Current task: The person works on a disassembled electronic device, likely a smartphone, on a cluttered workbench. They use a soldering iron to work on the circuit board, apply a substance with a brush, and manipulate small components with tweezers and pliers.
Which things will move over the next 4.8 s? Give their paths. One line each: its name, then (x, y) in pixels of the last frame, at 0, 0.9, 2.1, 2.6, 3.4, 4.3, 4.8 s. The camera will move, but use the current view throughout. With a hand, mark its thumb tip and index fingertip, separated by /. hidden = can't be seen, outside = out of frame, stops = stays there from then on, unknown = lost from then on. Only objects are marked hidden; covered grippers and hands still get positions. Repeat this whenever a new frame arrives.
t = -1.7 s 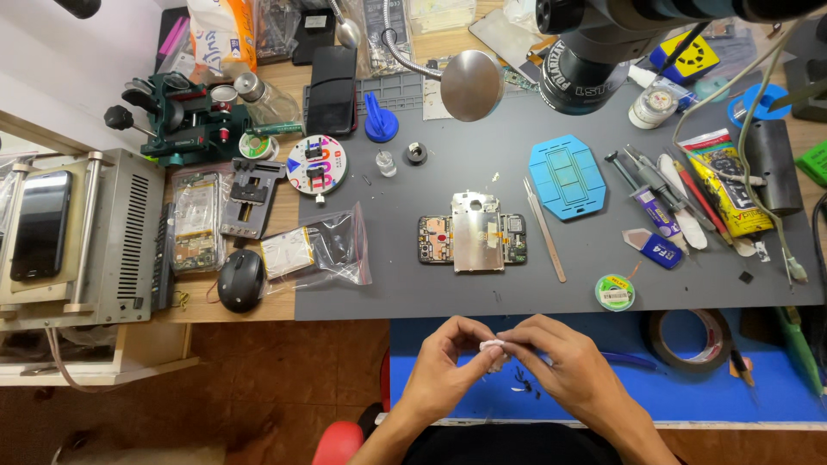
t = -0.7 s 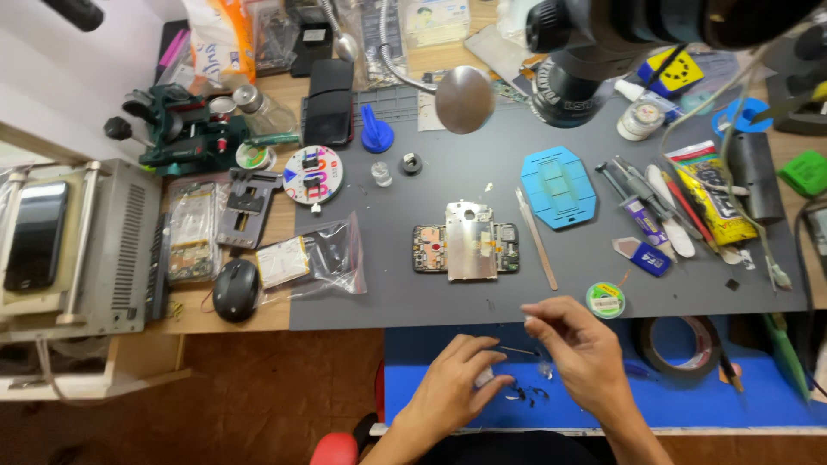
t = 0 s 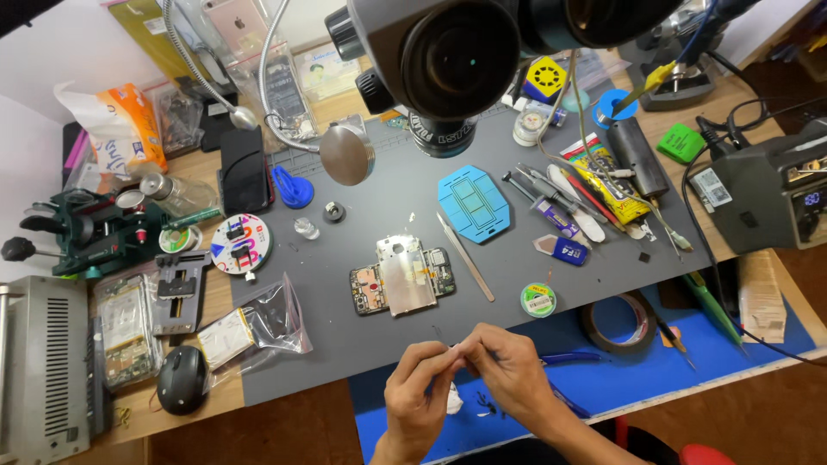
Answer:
tiny white tissue wad: (456, 347) hidden (401, 325) (403, 327) (401, 337) (446, 258) (449, 261)
long metal tweezers: (465, 256) (465, 256) (528, 272) (500, 313) (479, 324) (514, 267) (515, 269)
small clear dropper bottle: (306, 229) (306, 229) (306, 229) (306, 229) (306, 229) (306, 229) (320, 258)
left hand: (453, 361)/(454, 353) (398, 339)/(408, 344) (398, 331)/(403, 319) (399, 332)/(399, 313) (400, 345)/(400, 334) (328, 260)/(274, 243) (334, 261)/(316, 250)
right hand: (468, 343)/(460, 356) (486, 216)/(487, 196) (515, 275)/(500, 266) (478, 326)/(480, 307) (457, 338)/(459, 320) (496, 265)/(499, 262) (497, 269)/(499, 264)

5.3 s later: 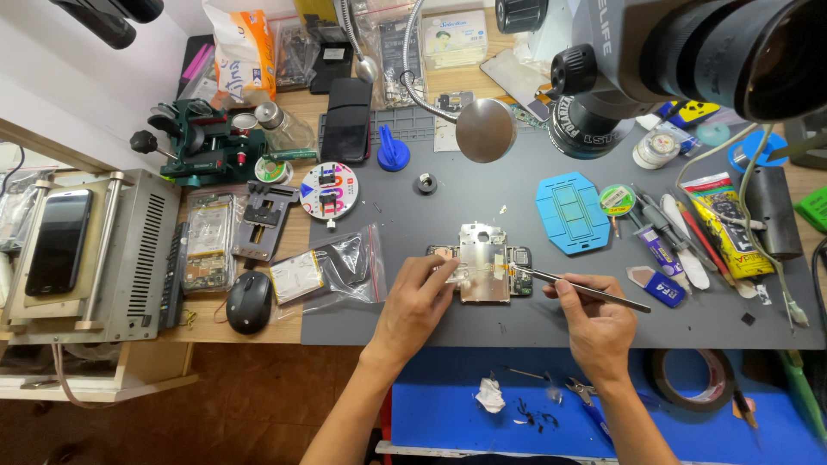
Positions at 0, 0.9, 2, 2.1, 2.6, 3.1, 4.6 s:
tiny white tissue wad: (509, 265) (507, 265) (488, 271) (492, 267) (507, 259) (505, 260) (491, 266)
long metal tweezers: (581, 289) (578, 288) (550, 285) (555, 284) (571, 279) (570, 281) (552, 284)
small clear dropper bottle: (452, 274) (460, 271) (432, 272) (433, 272) (451, 274) (459, 272) (440, 272)
left hand: (449, 281)/(455, 262) (457, 275)/(467, 258) (440, 279)/(431, 254) (441, 281)/(432, 256) (448, 284)/(449, 259) (453, 279)/(461, 258) (441, 277)/(440, 252)
right hand: (560, 286)/(565, 280) (559, 285)/(565, 280) (530, 282)/(535, 278) (528, 280)/(534, 276) (547, 273)/(552, 273) (550, 276)/(556, 274) (527, 280)/(532, 280)

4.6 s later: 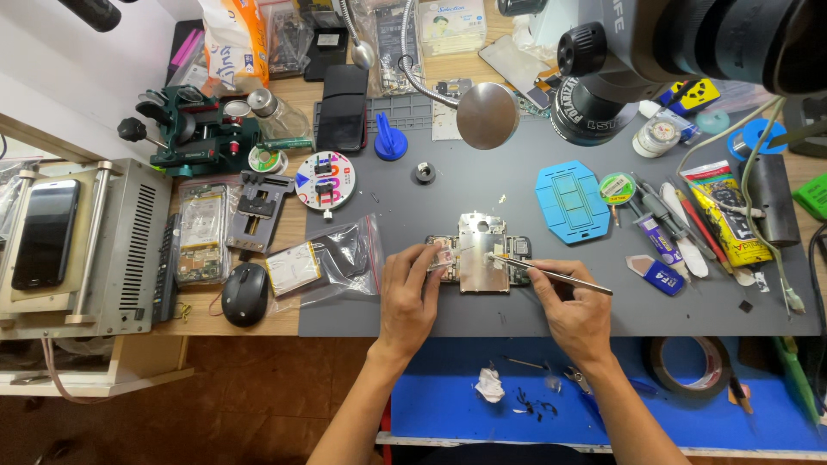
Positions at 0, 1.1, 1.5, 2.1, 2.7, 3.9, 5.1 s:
long metal tweezers: (553, 274) (569, 273) (568, 272) (564, 275) (557, 276) (570, 275) (554, 275)
small clear dropper bottle: (441, 262) (461, 268) (464, 265) (465, 266) (448, 264) (466, 266) (450, 264)
left hand: (441, 268)/(440, 243) (454, 270)/(461, 251) (453, 269)/(467, 250) (451, 267)/(468, 251) (444, 271)/(446, 247) (453, 270)/(465, 253) (449, 271)/(449, 246)
right hand: (528, 270)/(532, 270) (549, 265)/(554, 265) (545, 266)/(550, 267) (538, 268)/(543, 269) (529, 271)/(534, 269) (545, 267)/(550, 268) (529, 269)/(533, 267)

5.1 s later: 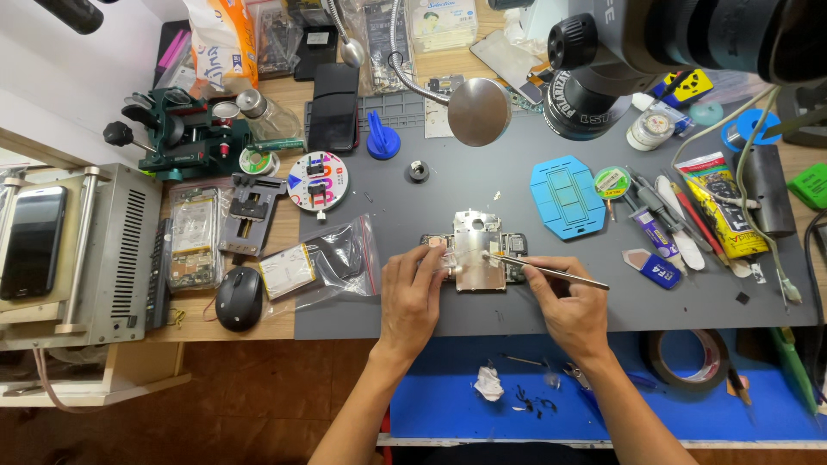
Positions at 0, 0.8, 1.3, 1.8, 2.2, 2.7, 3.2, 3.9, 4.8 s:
tiny white tissue wad: (486, 254) (503, 251) (499, 252) (485, 254) (487, 258) (485, 254) (495, 254) (496, 254) (486, 257)
long metal tweezers: (549, 271) (566, 270) (563, 271) (549, 270) (550, 274) (548, 270) (561, 271) (560, 271) (549, 273)
small clear dropper bottle: (445, 262) (458, 267) (461, 264) (456, 263) (448, 266) (447, 264) (456, 267) (460, 267) (438, 261)
left hand: (444, 270)/(443, 245) (448, 272)/(457, 252) (448, 265)/(459, 248) (446, 267)/(454, 247) (442, 269)/(447, 246) (443, 271)/(447, 247) (446, 272)/(454, 252) (444, 266)/(461, 250) (438, 265)/(437, 241)
right hand: (524, 266)/(528, 264) (545, 261)/(550, 262) (539, 263)/(545, 263) (529, 265)/(534, 264) (527, 268)/(532, 267) (524, 267)/(527, 264) (543, 263)/(546, 264) (536, 265)/(541, 266) (526, 266)/(531, 266)

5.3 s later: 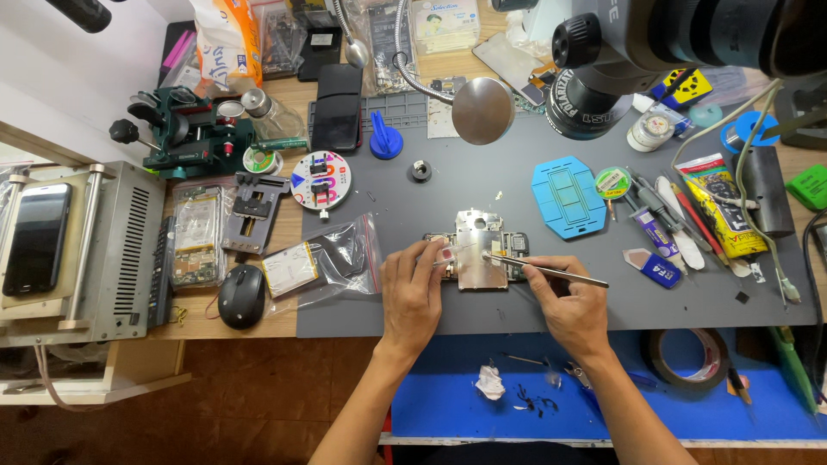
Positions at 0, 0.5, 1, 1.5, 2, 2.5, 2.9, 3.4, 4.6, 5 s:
tiny white tissue wad: (486, 254) (488, 255) (492, 253) (496, 253) (506, 247) (501, 311) stops
long metal tweezers: (548, 270) (550, 270) (554, 270) (561, 270) (576, 269) (569, 309) (601, 305) (596, 282) (533, 293) (539, 296)
small clear dropper bottle: (443, 256) (443, 255) (439, 255) (440, 254) (425, 255) (405, 218) stops
left hand: (443, 265)/(441, 240) (444, 265)/(441, 240) (444, 265)/(438, 239) (444, 265)/(439, 240) (434, 261)/(426, 237) (411, 229)/(399, 212) (405, 252)/(402, 236) (489, 289)/(487, 267) (504, 297)/(493, 264) (505, 297)/(494, 265)
right hand: (527, 266)/(532, 264) (529, 265)/(532, 264) (530, 265)/(534, 263) (536, 265)/(540, 264) (557, 259)/(560, 260) (548, 312)/(550, 302) (577, 308)/(575, 296) (608, 289)/(592, 249) (512, 284)/(507, 266) (515, 285)/(510, 267)

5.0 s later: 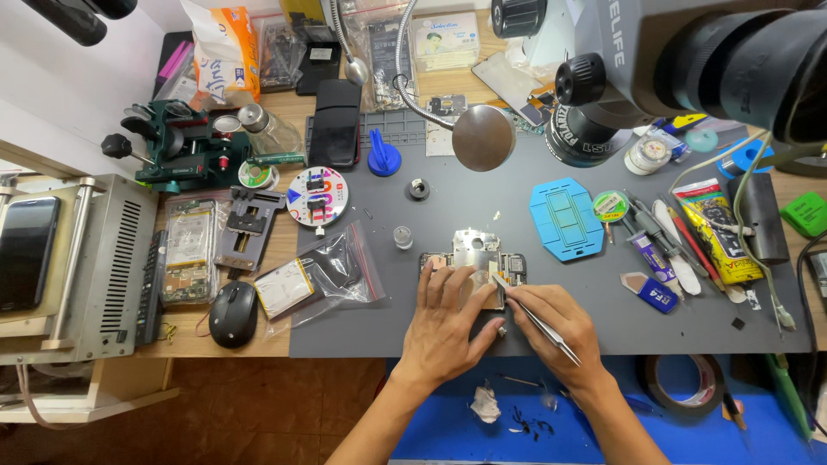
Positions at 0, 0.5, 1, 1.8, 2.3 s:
long metal tweezers: (536, 319) (538, 322) (585, 321) (577, 308) (587, 304)
left hand: (502, 319)/(491, 287) (503, 320)/(490, 286) (503, 323)/(491, 290) (443, 313)/(445, 296) (451, 309)/(454, 295)
right hand: (512, 307)/(507, 289) (512, 299)/(508, 293) (552, 299)/(544, 292) (511, 273)/(512, 253) (530, 298)/(526, 289)

